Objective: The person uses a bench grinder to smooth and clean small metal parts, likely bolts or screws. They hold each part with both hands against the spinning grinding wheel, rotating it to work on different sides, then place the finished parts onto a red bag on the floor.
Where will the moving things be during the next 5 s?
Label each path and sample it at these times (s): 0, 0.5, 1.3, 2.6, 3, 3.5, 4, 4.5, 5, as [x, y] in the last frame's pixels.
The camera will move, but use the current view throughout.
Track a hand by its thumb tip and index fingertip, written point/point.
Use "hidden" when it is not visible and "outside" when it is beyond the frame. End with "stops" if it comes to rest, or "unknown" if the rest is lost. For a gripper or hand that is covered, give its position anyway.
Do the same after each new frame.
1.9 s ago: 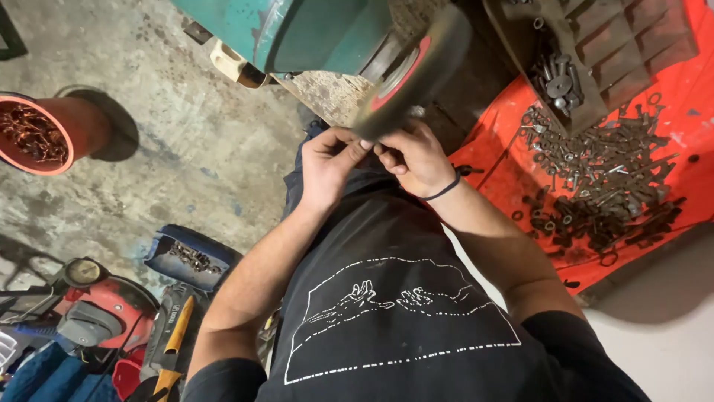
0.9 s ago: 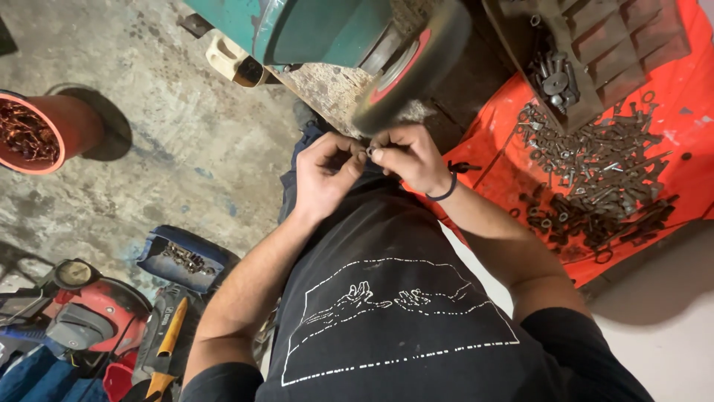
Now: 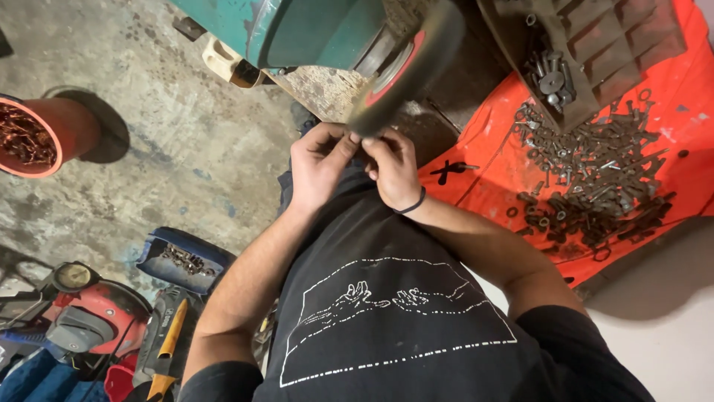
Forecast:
left hand: [352, 138]/[353, 137] [351, 148]/[347, 147] [353, 147]/[351, 138] [357, 149]/[354, 139] [352, 138]/[354, 139] [352, 143]/[343, 145] [353, 139]/[352, 141] [354, 132]/[354, 139] [347, 161]/[355, 149]
right hand: [369, 138]/[364, 139] [364, 148]/[367, 155] [370, 130]/[366, 131] [371, 133]/[369, 136] [369, 135]/[366, 135] [366, 143]/[364, 142] [368, 132]/[362, 133] [372, 136]/[369, 137] [372, 147]/[369, 149]

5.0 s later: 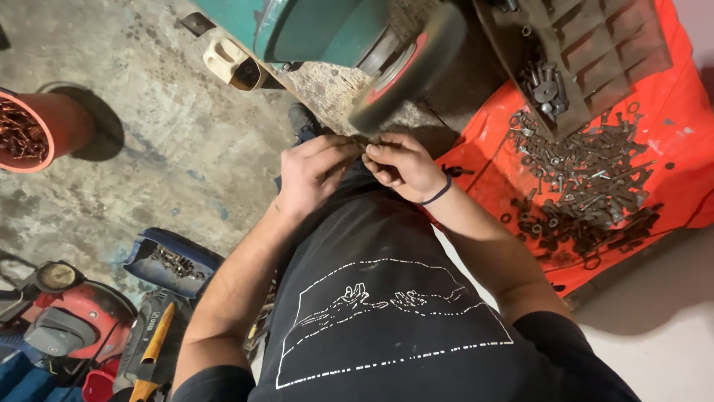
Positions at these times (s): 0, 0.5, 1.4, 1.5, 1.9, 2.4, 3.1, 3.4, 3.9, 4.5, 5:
left hand: [349, 160]/[357, 148] [361, 156]/[360, 137] [353, 148]/[353, 143] [352, 148]/[351, 144] [358, 150]/[356, 142] [363, 155]/[358, 129] [353, 143]/[351, 140] [359, 145]/[356, 138] [359, 135]/[355, 134] [352, 142]/[352, 142] [359, 142]/[356, 137]
right hand: [374, 148]/[370, 149] [376, 134]/[371, 136] [367, 148]/[367, 142] [364, 147]/[367, 135] [373, 135]/[371, 141] [375, 127]/[374, 128] [369, 142]/[369, 143] [373, 134]/[369, 137] [376, 132]/[372, 129] [370, 140]/[371, 139] [376, 131]/[374, 135]

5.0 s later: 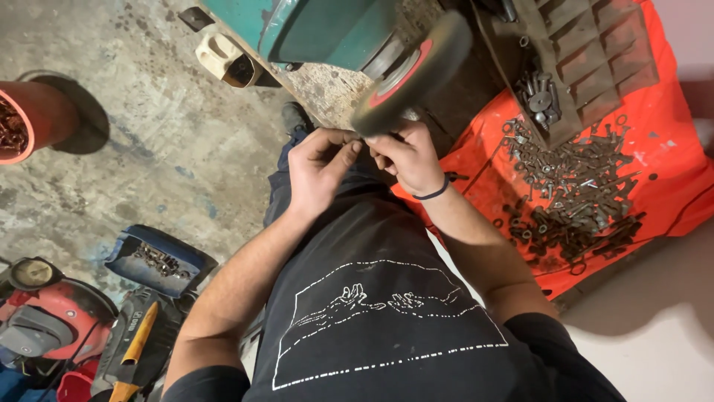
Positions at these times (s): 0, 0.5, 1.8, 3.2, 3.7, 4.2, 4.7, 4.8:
short metal bolt: [360, 138] [363, 136] [363, 136] [360, 135] [361, 134] [373, 152] hidden hidden
left hand: [356, 145]/[353, 140] [354, 137]/[355, 135] [356, 136]/[359, 133] [351, 135]/[353, 135] [352, 133]/[353, 133] [361, 162]/[363, 160] [389, 200]/[390, 190] [402, 193]/[401, 182]
right hand: [373, 135]/[370, 139] [374, 133]/[371, 134] [376, 134]/[370, 135] [367, 139]/[365, 138] [367, 139]/[365, 137] [385, 157]/[383, 156] [543, 103]/[552, 104] [508, 128]/[514, 133]

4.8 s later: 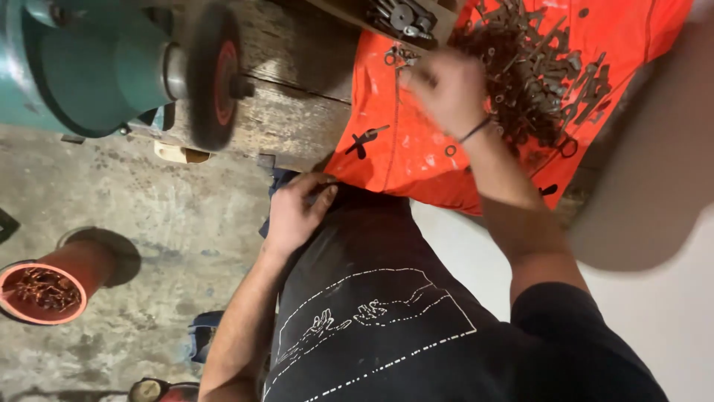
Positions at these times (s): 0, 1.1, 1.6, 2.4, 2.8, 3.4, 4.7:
long metal bolt: hidden [280, 159] [278, 156] [280, 149] [264, 155] [278, 148] [280, 145]
left hand: [334, 190]/[331, 180] [282, 162]/[285, 155] [268, 168]/[277, 159] [268, 156]/[277, 157] [255, 163]/[264, 157] [270, 157]/[276, 162] [269, 156]/[274, 160]
right hand: [403, 74]/[414, 74] [289, 171]/[285, 155] [287, 159]/[289, 147] [291, 145]/[296, 137] [271, 153]/[268, 144] [287, 148]/[287, 139] [292, 146]/[295, 139]

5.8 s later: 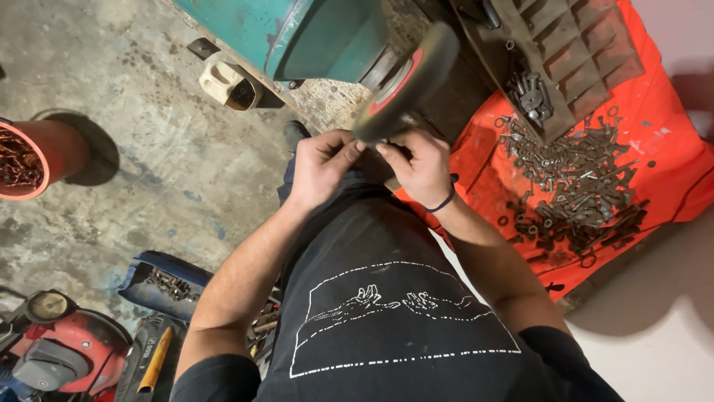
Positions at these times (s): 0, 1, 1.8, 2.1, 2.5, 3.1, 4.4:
long metal bolt: [371, 141] [369, 139] [357, 134] [362, 137] [379, 140] [366, 139] [353, 136]
right hand: [381, 145]/[388, 137] [381, 138]/[387, 132] [374, 139]/[378, 131] [373, 139]/[379, 134] [386, 144]/[388, 145] [376, 141]/[378, 136] [367, 141]/[370, 132]

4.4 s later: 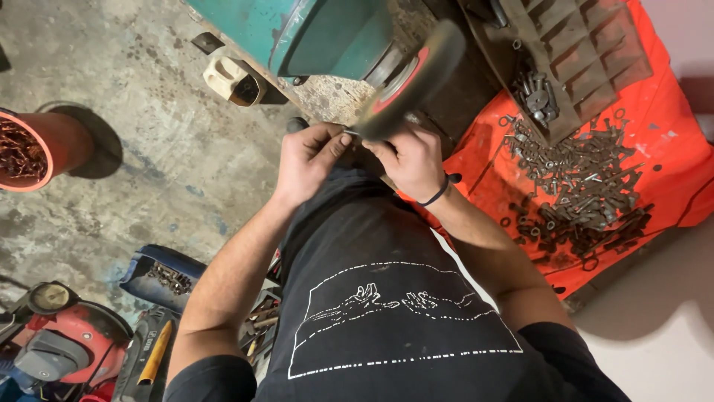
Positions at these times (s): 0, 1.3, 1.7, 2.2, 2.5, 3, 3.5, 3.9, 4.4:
long metal bolt: [354, 133] [370, 144] [372, 141] [369, 141] [369, 141] [369, 142] [363, 172] [374, 158] [372, 147]
left hand: [347, 137]/[348, 142] [362, 146]/[365, 137] [364, 143]/[369, 138] [364, 143]/[363, 140] [364, 143]/[356, 141] [364, 144]/[355, 145] [355, 176]/[350, 171] [363, 168]/[366, 161] [362, 147]/[366, 149]
right hand: [367, 139]/[371, 129] [369, 153]/[372, 144] [369, 152]/[373, 149] [367, 153]/[365, 154] [365, 154]/[368, 160] [367, 155]/[371, 159] [363, 180]/[367, 153] [376, 162]/[383, 152] [374, 149]/[381, 144]

